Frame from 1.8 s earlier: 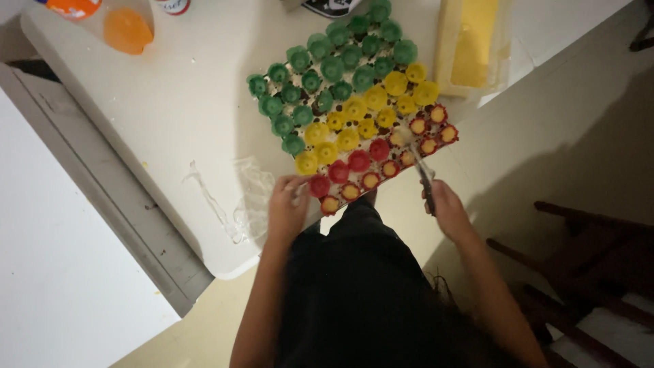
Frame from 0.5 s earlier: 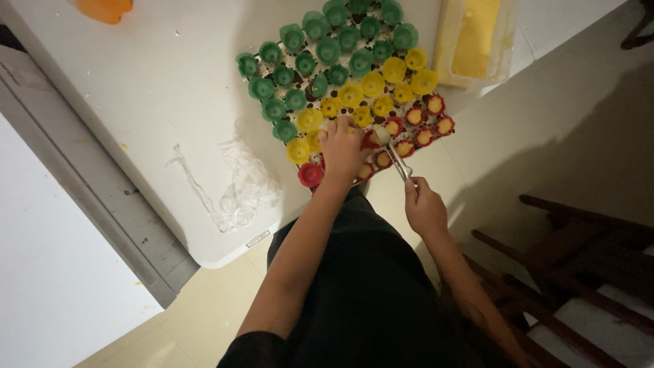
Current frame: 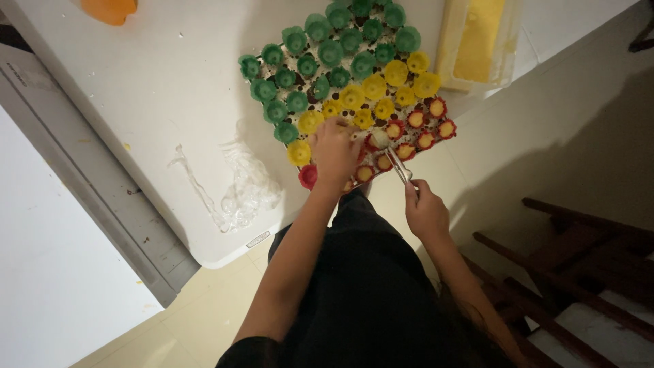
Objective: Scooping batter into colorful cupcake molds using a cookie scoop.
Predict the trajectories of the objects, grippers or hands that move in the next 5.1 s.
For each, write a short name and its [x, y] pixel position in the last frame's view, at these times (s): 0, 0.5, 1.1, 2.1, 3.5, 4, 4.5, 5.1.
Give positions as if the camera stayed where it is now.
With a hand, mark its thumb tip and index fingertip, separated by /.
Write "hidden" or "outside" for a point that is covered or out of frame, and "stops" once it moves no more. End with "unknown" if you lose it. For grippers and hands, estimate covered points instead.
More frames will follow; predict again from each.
metal cookie scoop: [398, 166] [398, 167] [400, 171] [455, 84] [451, 117] [455, 114] [405, 172] [395, 177]
left hand: [359, 143]/[356, 131] [303, 165]/[294, 152] [277, 175]/[271, 162] [285, 168]/[281, 154] [289, 173]/[287, 162] [282, 181]/[280, 170] [350, 164]/[349, 150] [355, 164]/[352, 149]
right hand: [407, 185]/[410, 187] [407, 184]/[413, 183] [407, 188]/[406, 194] [470, 115]/[471, 105] [466, 128]/[444, 128] [469, 128]/[445, 127] [420, 185]/[402, 188] [405, 195]/[399, 198]

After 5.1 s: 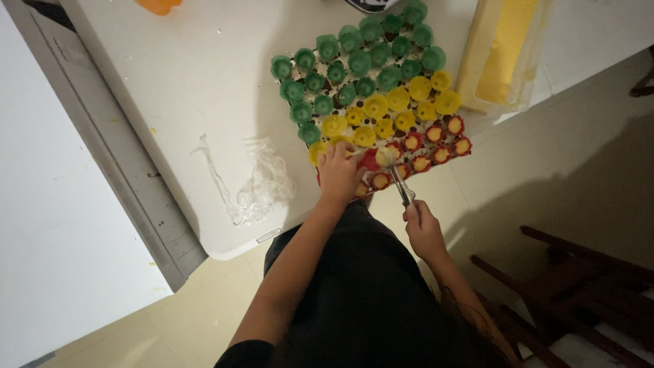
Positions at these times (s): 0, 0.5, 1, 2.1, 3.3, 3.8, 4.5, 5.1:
metal cookie scoop: [402, 187] [398, 186] [396, 187] [398, 184] [396, 180] [415, 174] [413, 177] [417, 172]
left hand: [363, 171]/[362, 156] [362, 172]/[360, 156] [364, 170]/[360, 159] [338, 172]/[331, 156] stops
right hand: [410, 206]/[403, 208] [405, 205]/[402, 208] [404, 205]/[402, 208] [403, 201]/[409, 200] [402, 196]/[403, 201] [425, 189]/[424, 190] [422, 191]/[423, 198] [426, 189]/[426, 192]

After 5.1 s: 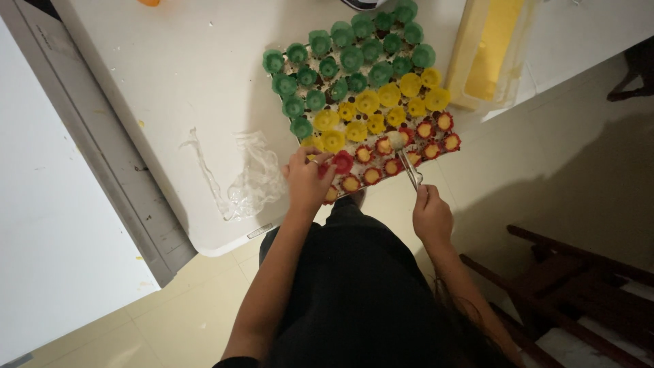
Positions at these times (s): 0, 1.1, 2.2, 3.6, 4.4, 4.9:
metal cookie scoop: [412, 171] [399, 171] [404, 173] [490, 104] [487, 98] [470, 87]
left hand: [333, 169]/[330, 155] [331, 169]/[328, 155] [370, 166]/[371, 150] [321, 160]/[317, 143] [320, 164]/[318, 148] [316, 170]/[315, 153]
right hand: [422, 187]/[421, 191] [410, 185]/[410, 191] [419, 189]/[400, 197] [509, 104]/[487, 118] [490, 110]/[488, 120] [480, 85]/[475, 100]

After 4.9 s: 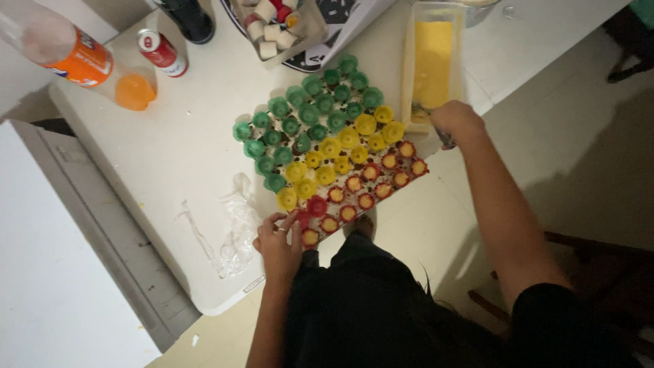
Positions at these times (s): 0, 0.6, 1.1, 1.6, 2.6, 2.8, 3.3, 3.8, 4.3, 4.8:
metal cookie scoop: [433, 121] [443, 120] [439, 155] [446, 153] [369, 230] [368, 231] [366, 232] stops
left hand: [298, 227]/[295, 212] [297, 225]/[294, 213] [297, 225]/[295, 214] [292, 231]/[291, 221] [335, 223]/[331, 208] [336, 226]/[331, 208] [331, 226]/[328, 214] [329, 217]/[324, 213] [325, 217]/[322, 215] [324, 217]/[322, 213]
right hand: [441, 117]/[442, 131] [461, 117]/[446, 134] [454, 162]/[434, 167] [460, 162]/[435, 170] [380, 247]/[383, 249] [377, 248]/[382, 249] stops

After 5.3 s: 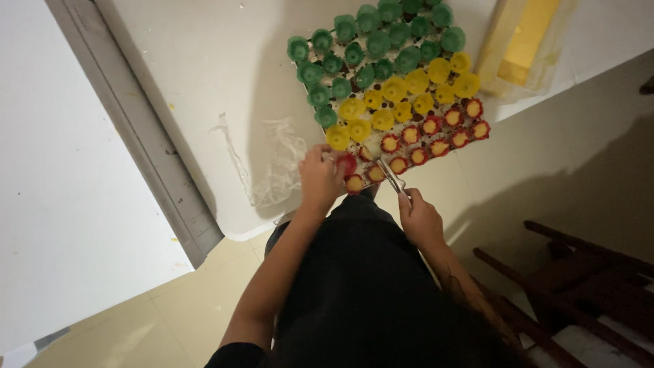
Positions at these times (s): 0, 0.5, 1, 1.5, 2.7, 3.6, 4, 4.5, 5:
metal cookie scoop: [391, 177] [390, 175] [390, 173] [393, 173] [425, 168] [525, 63] [511, 70] [514, 85] [511, 84]
left hand: [342, 165]/[336, 155] [338, 169]/[335, 154] [335, 169]/[334, 156] [332, 165]/[330, 151] [323, 158]/[320, 151] [324, 151]/[317, 141] [318, 149]/[311, 140] [322, 146]/[315, 136] [320, 142]/[315, 132]
right hand: [400, 196]/[404, 196] [397, 194]/[404, 192] [400, 192]/[404, 190] [404, 193]/[405, 190] [444, 175]/[412, 185] [525, 82]/[531, 86] [519, 67]/[512, 81] [536, 83]/[516, 97] [525, 83]/[515, 105]

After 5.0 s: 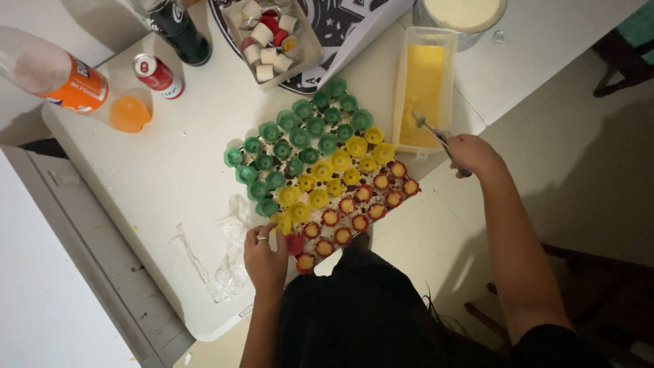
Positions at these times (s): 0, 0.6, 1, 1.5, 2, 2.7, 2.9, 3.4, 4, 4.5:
metal cookie scoop: [440, 139] [432, 142] [444, 145] [437, 157] [384, 239] [364, 256] [361, 254] [355, 257] stops
left hand: [279, 233]/[273, 224] [274, 236]/[270, 229] [267, 238]/[263, 231] [258, 246]/[255, 239] [311, 244]/[304, 233] [323, 251]/[319, 237] [322, 253]/[318, 233] [316, 241]/[315, 233] [317, 243]/[312, 231] [286, 244]/[284, 233]
right hand: [451, 137]/[451, 155] [442, 137]/[437, 152] [466, 147]/[445, 159] [453, 162]/[431, 171] [404, 247]/[386, 253] [374, 275]/[378, 272] [371, 275]/[376, 270] [364, 274]/[370, 270] stops

